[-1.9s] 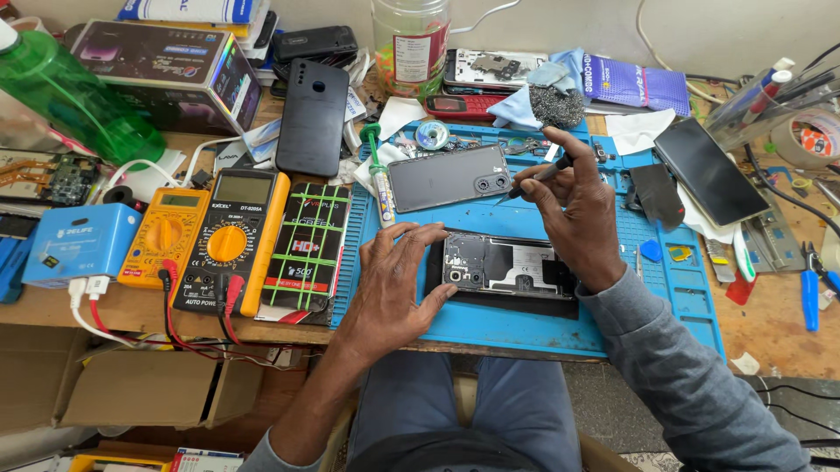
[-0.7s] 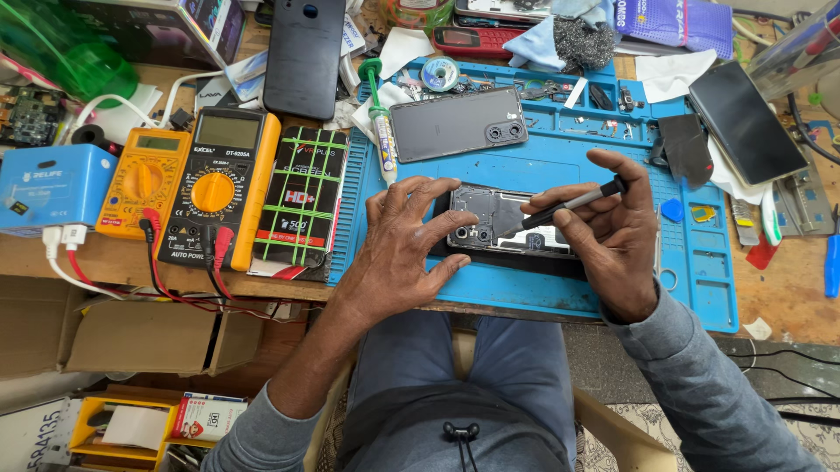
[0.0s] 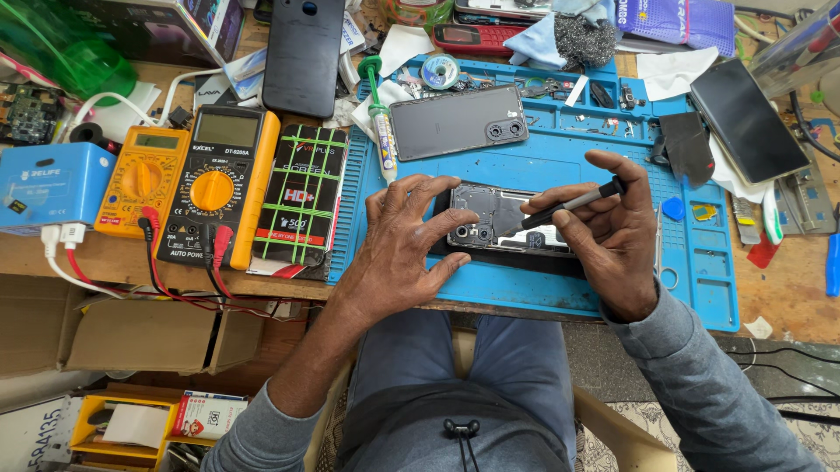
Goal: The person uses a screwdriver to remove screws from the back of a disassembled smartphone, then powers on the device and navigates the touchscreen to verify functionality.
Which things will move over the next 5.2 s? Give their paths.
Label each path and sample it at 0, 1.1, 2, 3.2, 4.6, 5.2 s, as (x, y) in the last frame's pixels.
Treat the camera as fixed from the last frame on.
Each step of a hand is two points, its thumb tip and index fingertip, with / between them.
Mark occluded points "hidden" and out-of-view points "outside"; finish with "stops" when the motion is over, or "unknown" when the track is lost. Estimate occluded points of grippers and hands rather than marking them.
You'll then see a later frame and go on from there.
black and grey precision screwdriver: (567, 206) (548, 212) (549, 193) (554, 193) (530, 214) (519, 217)
left hand: (468, 266)/(473, 222) (468, 268)/(470, 208) (468, 268)/(473, 208) (467, 269)/(472, 209) (464, 261)/(463, 192) (466, 257)/(457, 180)
right hand: (558, 214)/(588, 156) (531, 224)/(553, 163) (539, 190)/(563, 145) (545, 189)/(573, 145) (508, 227)/(524, 166) (492, 226)/(503, 164)

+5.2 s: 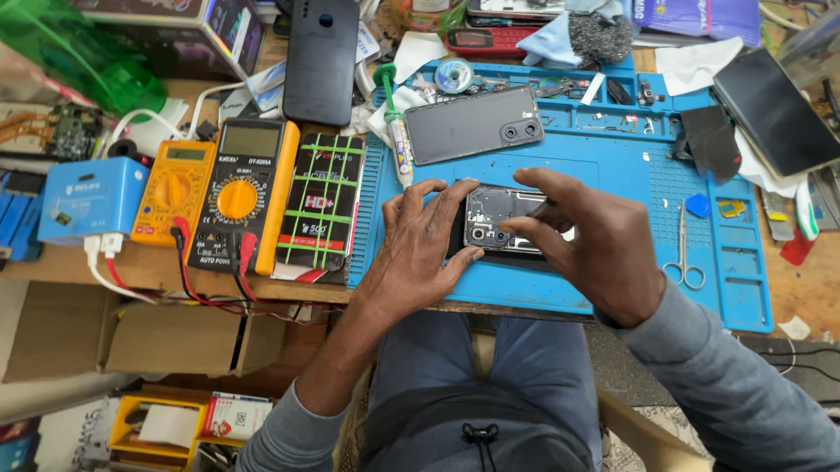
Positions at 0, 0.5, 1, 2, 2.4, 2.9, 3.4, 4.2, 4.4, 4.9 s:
black and grey precision screwdriver: (535, 215) (525, 211) (553, 122) (558, 124) (558, 125) (558, 124) (536, 151) (527, 165) stops
left hand: (482, 256)/(472, 179) (480, 254)/(469, 179) (472, 239)/(454, 171) (463, 235)/(452, 175) (473, 176)/(474, 118) (484, 170)/(483, 115) (462, 164)/(465, 119) (459, 169)/(458, 126) (452, 209)/(460, 187) (456, 250)/(470, 224)
right hand: (508, 224)/(518, 163) (512, 234)/(511, 175) (542, 131)/(572, 67) (543, 130)/(577, 71) (549, 128)/(590, 64) (549, 127)/(591, 63) (529, 156)/(552, 89) (520, 172)/(529, 108) stops

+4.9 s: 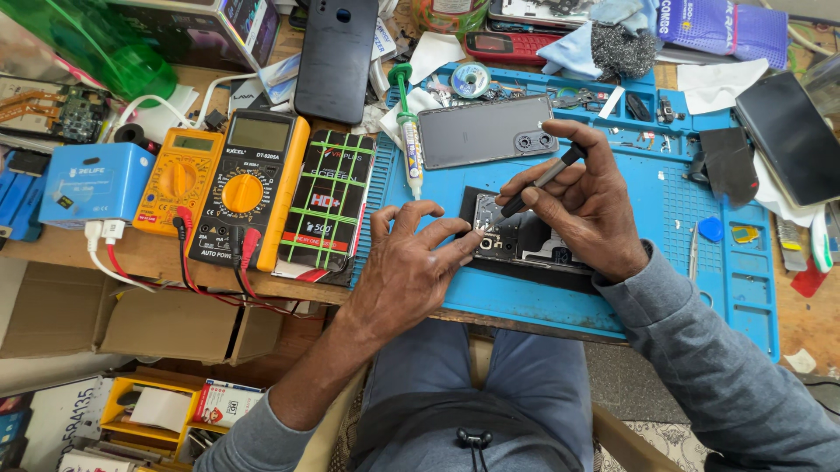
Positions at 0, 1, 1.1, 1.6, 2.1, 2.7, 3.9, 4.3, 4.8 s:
black and grey precision screwdriver: (541, 182) (538, 190) (535, 192) (501, 208) (488, 211) (490, 213) (482, 209) (615, 114) (593, 131)
left hand: (462, 262)/(478, 236) (465, 267)/(465, 225) (466, 267)/(465, 217) (482, 265)/(471, 183) stops
right hand: (530, 194)/(546, 127) (529, 196)/(547, 135) (525, 200)/(542, 139) (481, 218)/(488, 160) (480, 224)/(460, 161) (479, 239)/(442, 181) (483, 233)/(467, 178) (606, 114)/(676, 32) (583, 135)/(639, 67)

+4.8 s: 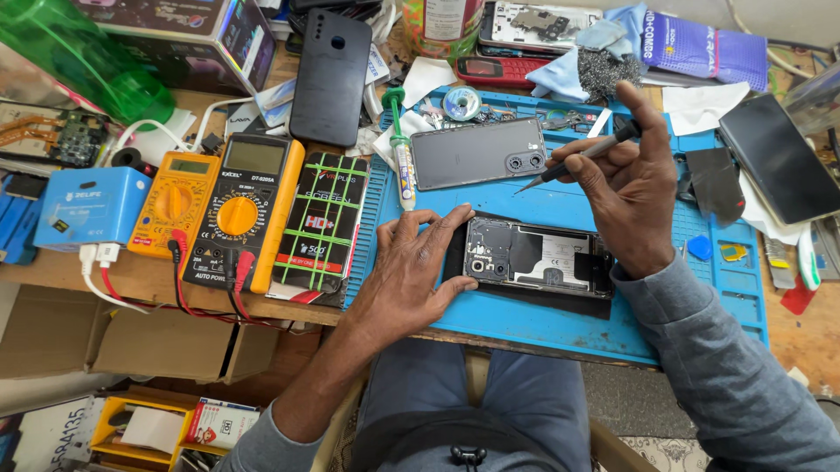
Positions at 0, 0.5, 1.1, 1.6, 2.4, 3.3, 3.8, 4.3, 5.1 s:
black and grey precision screwdriver: (583, 155) (593, 153) (589, 158) (591, 162) (548, 173) (535, 200) (532, 203) (529, 219) (496, 258)
left hand: (476, 287)/(465, 204) (473, 287)/(489, 249) (473, 287)/(493, 251) (461, 307)/(488, 282) (474, 308)/(471, 281) (462, 285)/(460, 255) (462, 285)/(461, 256) (466, 290)/(460, 243) (482, 288)/(467, 207)
right hand: (573, 158)/(624, 95) (581, 154)/(638, 96) (573, 159)/(632, 103) (571, 163)/(628, 102) (532, 182)/(560, 125) (528, 194)/(545, 142) (525, 197)/(541, 144) (517, 222)/(534, 168) (495, 252)/(484, 211)

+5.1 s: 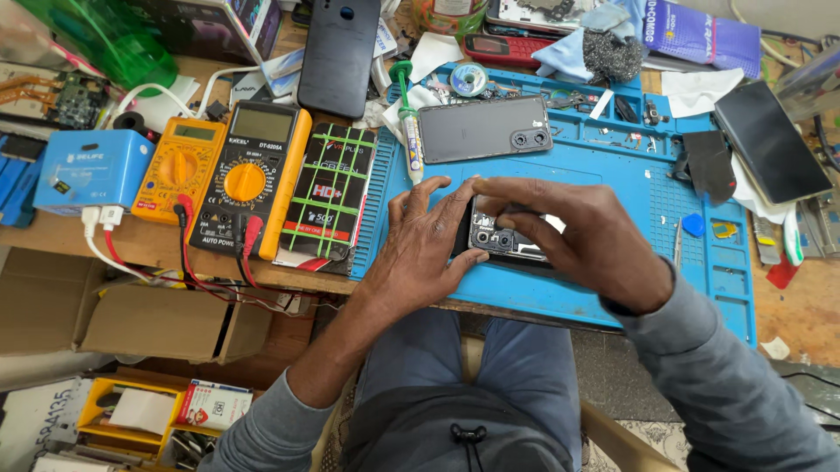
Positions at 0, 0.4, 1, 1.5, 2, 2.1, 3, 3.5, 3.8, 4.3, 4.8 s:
black and grey precision screwdriver: (509, 214) (516, 207) (526, 198) (520, 199) (660, 142) (662, 171) (655, 201) (655, 201) hidden hidden hidden
smartphone with back cover removed: (535, 232) (535, 232) (535, 232) (535, 232) (535, 232) (535, 232) (542, 224) (553, 212) (579, 175) (557, 128) (542, 74)
left hand: (487, 255)/(473, 173) (486, 256)/(475, 173) (487, 253)/(474, 174) (488, 254)/(476, 173) (487, 260)/(478, 176) (485, 260)/(478, 179) (423, 195)/(442, 174) (458, 205)/(445, 155) (515, 129)/(612, 147) (509, 60)/(643, 72) outside
right hand: (503, 216)/(493, 173) (512, 213)/(495, 170) (509, 221)/(489, 162) (508, 221)/(500, 166) (640, 167)/(673, 91) (644, 183)/(664, 125) (580, 275)/(590, 202) (600, 258)/(595, 211) (661, 218)/(584, 201) (633, 170)/(572, 174) (584, 159)/(605, 102)

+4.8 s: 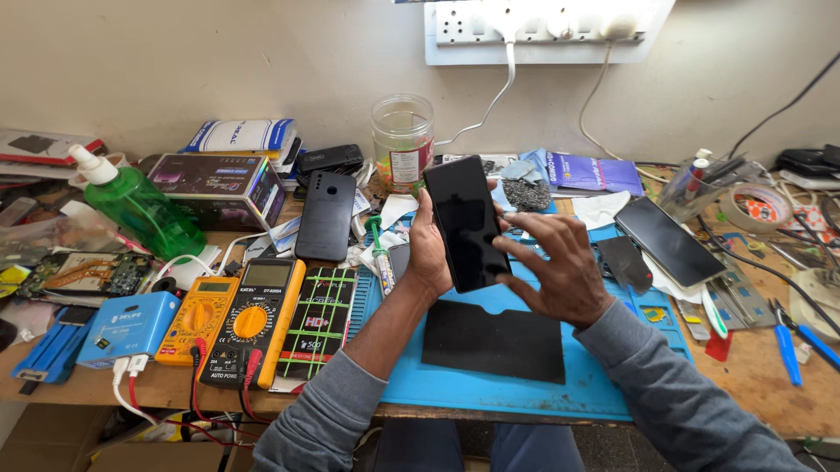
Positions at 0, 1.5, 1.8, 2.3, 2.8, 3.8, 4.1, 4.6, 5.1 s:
smartphone with back cover removed: (467, 224) (481, 227) (487, 232) (480, 231) (478, 229) (479, 232) (476, 228) stops
left hand: (416, 183)/(491, 180) (445, 200)/(498, 206) (452, 202)/(511, 206) (446, 204)/(503, 206) (444, 205)/(494, 199) (444, 205)/(501, 206) (441, 203)/(501, 203) (433, 198)/(494, 196) (434, 201)/(494, 196)
right hand: (499, 277)/(499, 239) (491, 309)/(492, 260) (519, 259)/(536, 198) (491, 298)/(491, 247) (478, 320)/(473, 266) (487, 294)/(494, 241) (500, 289)/(509, 234) (490, 303)/(493, 252) (491, 300)/(506, 229)

